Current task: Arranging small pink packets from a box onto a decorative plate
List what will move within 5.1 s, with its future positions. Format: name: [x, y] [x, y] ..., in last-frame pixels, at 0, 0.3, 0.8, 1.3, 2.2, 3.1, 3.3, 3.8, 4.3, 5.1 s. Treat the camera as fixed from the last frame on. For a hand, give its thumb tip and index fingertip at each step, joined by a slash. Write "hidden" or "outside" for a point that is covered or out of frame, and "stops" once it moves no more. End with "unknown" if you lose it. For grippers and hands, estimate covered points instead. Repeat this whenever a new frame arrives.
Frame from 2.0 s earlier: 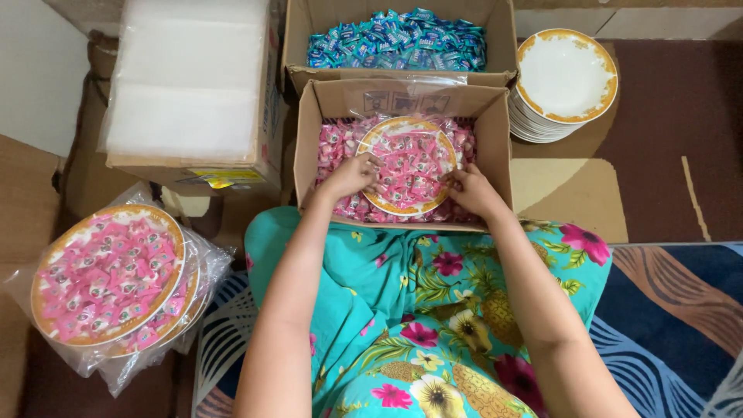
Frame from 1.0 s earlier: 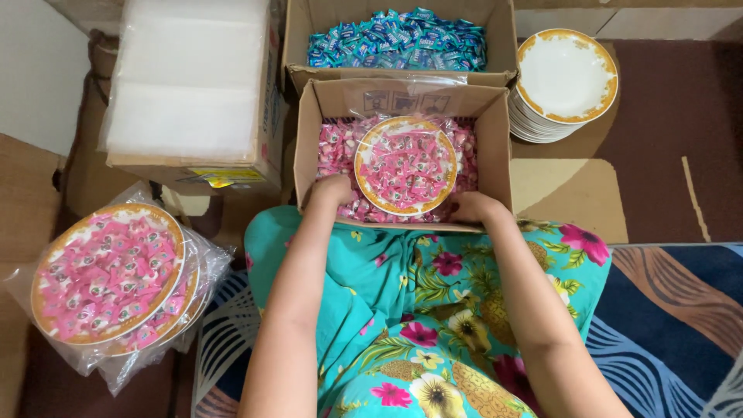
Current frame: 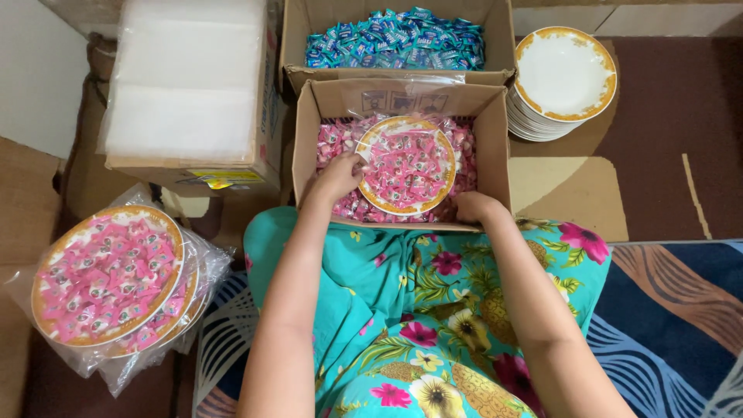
left hand: [360, 174]/[365, 166] [366, 189]/[377, 181] [374, 193]/[384, 180] [382, 201]/[385, 185] [376, 200]/[385, 195] [383, 205]/[396, 199] [386, 215]/[394, 202] [358, 183]/[354, 168] [345, 221]/[343, 214] [343, 200]/[341, 195]
right hand: [456, 219]/[457, 215] [458, 215]/[461, 214] [454, 214]/[461, 208] [456, 210]/[461, 208] [448, 184]/[447, 174] [425, 197]/[418, 190] [417, 209]/[414, 204] [448, 173]/[457, 177] [455, 219]/[454, 213] [442, 191]/[442, 170]

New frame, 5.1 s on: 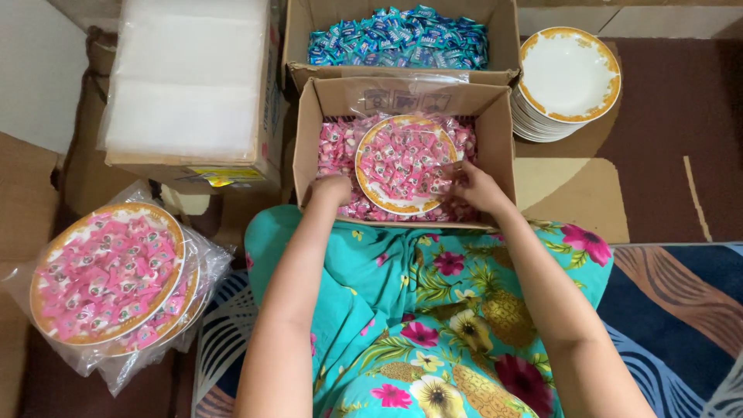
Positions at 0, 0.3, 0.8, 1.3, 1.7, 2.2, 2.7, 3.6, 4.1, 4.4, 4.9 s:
left hand: [344, 198]/[343, 193] [340, 203]/[339, 197] [360, 173]/[367, 171] [358, 172]/[366, 175] [352, 215]/[357, 210] [359, 198]/[361, 191] [368, 185]/[374, 177] [373, 184]/[374, 178] [358, 221]/[354, 212] [358, 220]/[353, 209] [362, 207]/[357, 202]
right hand: [444, 190]/[445, 169] [454, 187]/[462, 175] [454, 191]/[460, 183] [453, 193]/[458, 186] [445, 218]/[444, 210] [455, 192]/[453, 184] [453, 183]/[449, 175] [452, 198]/[454, 195] [446, 219]/[443, 210] [443, 213]/[447, 206] [448, 191]/[448, 184]

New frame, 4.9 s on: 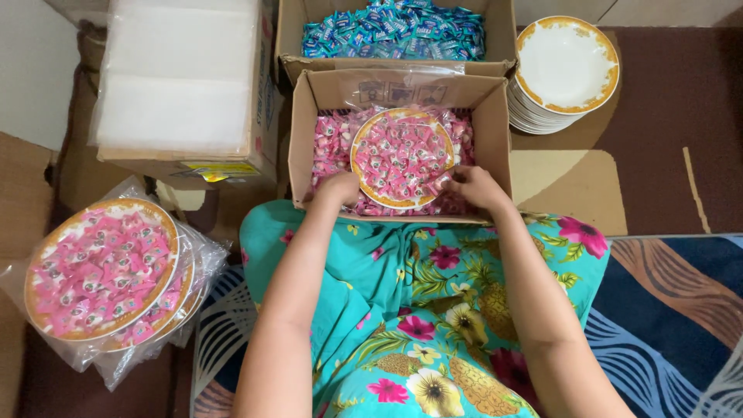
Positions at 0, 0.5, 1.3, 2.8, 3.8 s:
left hand: [358, 202]/[353, 197] [370, 190]/[362, 179] [372, 174]/[374, 152] [366, 172]/[354, 158] [356, 200]/[354, 198]
right hand: [445, 184]/[444, 178] [439, 191]/[435, 176] [446, 183]/[445, 176] [446, 214]/[453, 211] [445, 182]/[441, 181]

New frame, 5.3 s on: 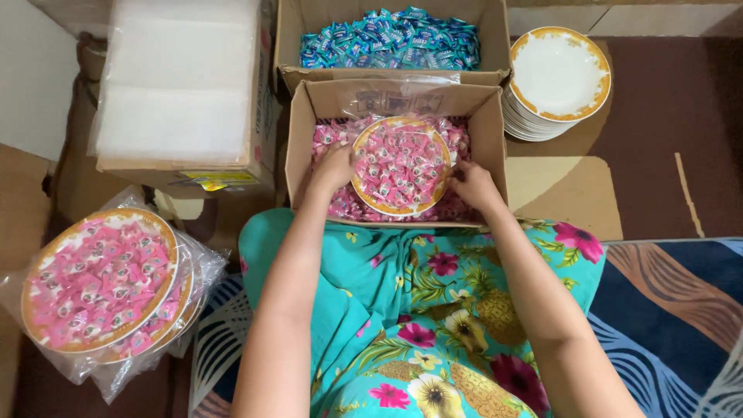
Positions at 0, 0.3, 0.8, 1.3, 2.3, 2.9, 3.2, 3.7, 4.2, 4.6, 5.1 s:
left hand: [352, 167]/[354, 164] [346, 214]/[351, 203] [341, 208]/[344, 204] [343, 200]/[341, 187] [343, 203]/[341, 197] [353, 186]/[350, 190] [372, 179]/[378, 167] [393, 183]/[402, 178] [354, 196]/[352, 193] [346, 221]/[344, 210] [334, 171]/[329, 152]
right hand: [450, 179]/[451, 173] [435, 212]/[441, 195] [445, 204]/[442, 197] [444, 190]/[442, 182] [449, 180]/[450, 173] [446, 185]/[453, 177] [447, 186]/[451, 178] [446, 187]/[449, 181] [431, 221]/[438, 204] [446, 213]/[448, 205] [447, 185]/[447, 179]

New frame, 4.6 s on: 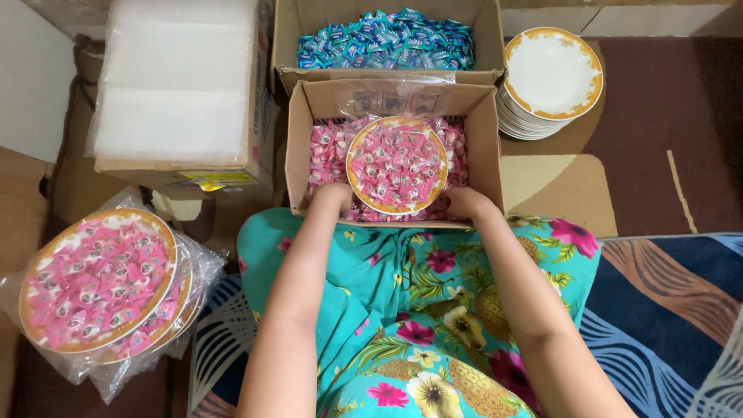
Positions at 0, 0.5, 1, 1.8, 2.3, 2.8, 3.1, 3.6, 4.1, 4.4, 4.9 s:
plastic-wrapped gold-rimmed plate of pink packets: [397, 165] [397, 165] [397, 165] [397, 165] [396, 166] [406, 164] [413, 153] [421, 148] stops
left hand: [345, 221]/[343, 210] [333, 170]/[328, 152] [369, 178]/[372, 169] [357, 172]/[354, 168] [347, 156]/[341, 147] [350, 157]/[350, 152] [354, 150]/[352, 143] [358, 158]/[357, 152] [365, 162]/[364, 157] [375, 165]/[359, 142] [421, 176]/[404, 138]
right hand: [444, 212]/[446, 204] [445, 184]/[445, 178] [438, 190]/[436, 179] [437, 188]/[438, 178] [430, 189]/[436, 187] [449, 172]/[454, 166] [462, 165]/[471, 155] [463, 173]/[478, 163] stops

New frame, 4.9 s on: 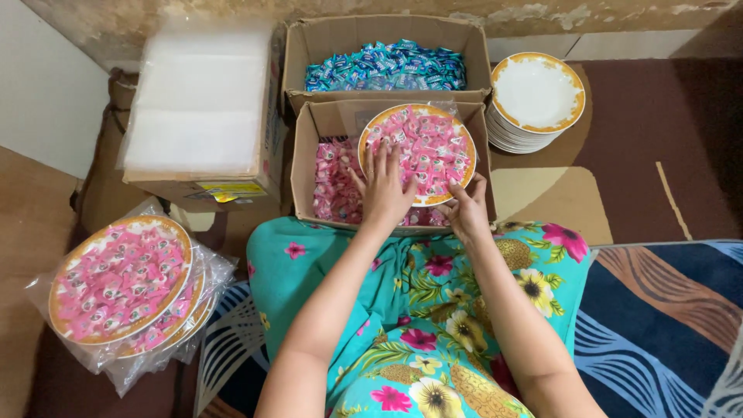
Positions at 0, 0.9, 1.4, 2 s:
left hand: [414, 179]/[399, 146] [414, 182]/[412, 169] [430, 195]/[424, 169] [397, 176]/[404, 159]

